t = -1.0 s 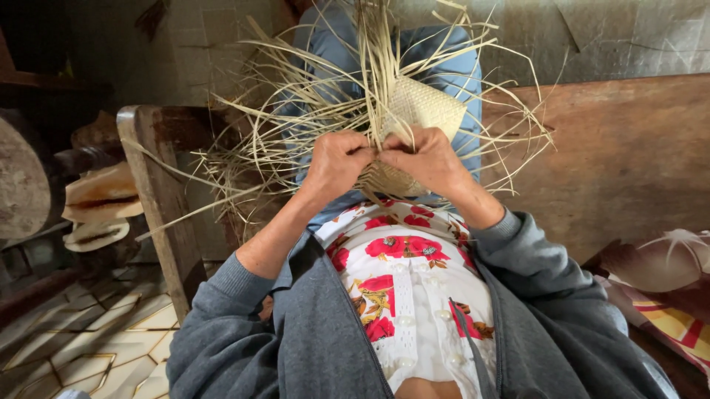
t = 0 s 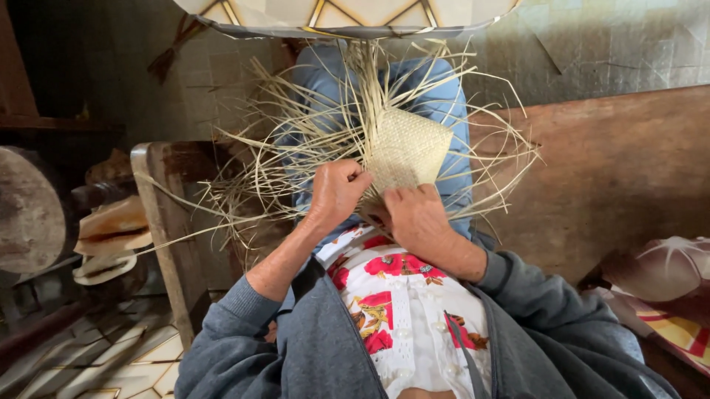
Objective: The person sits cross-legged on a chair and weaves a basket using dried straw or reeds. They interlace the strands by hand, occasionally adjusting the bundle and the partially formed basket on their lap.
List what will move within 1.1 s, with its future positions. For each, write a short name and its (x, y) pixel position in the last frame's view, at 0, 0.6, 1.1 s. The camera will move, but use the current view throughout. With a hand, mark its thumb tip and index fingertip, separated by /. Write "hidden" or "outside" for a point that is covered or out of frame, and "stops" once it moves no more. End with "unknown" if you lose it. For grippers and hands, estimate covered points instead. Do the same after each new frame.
left hand: (365, 173)/(358, 185) (332, 103)/(328, 112) (364, 169)/(362, 179)

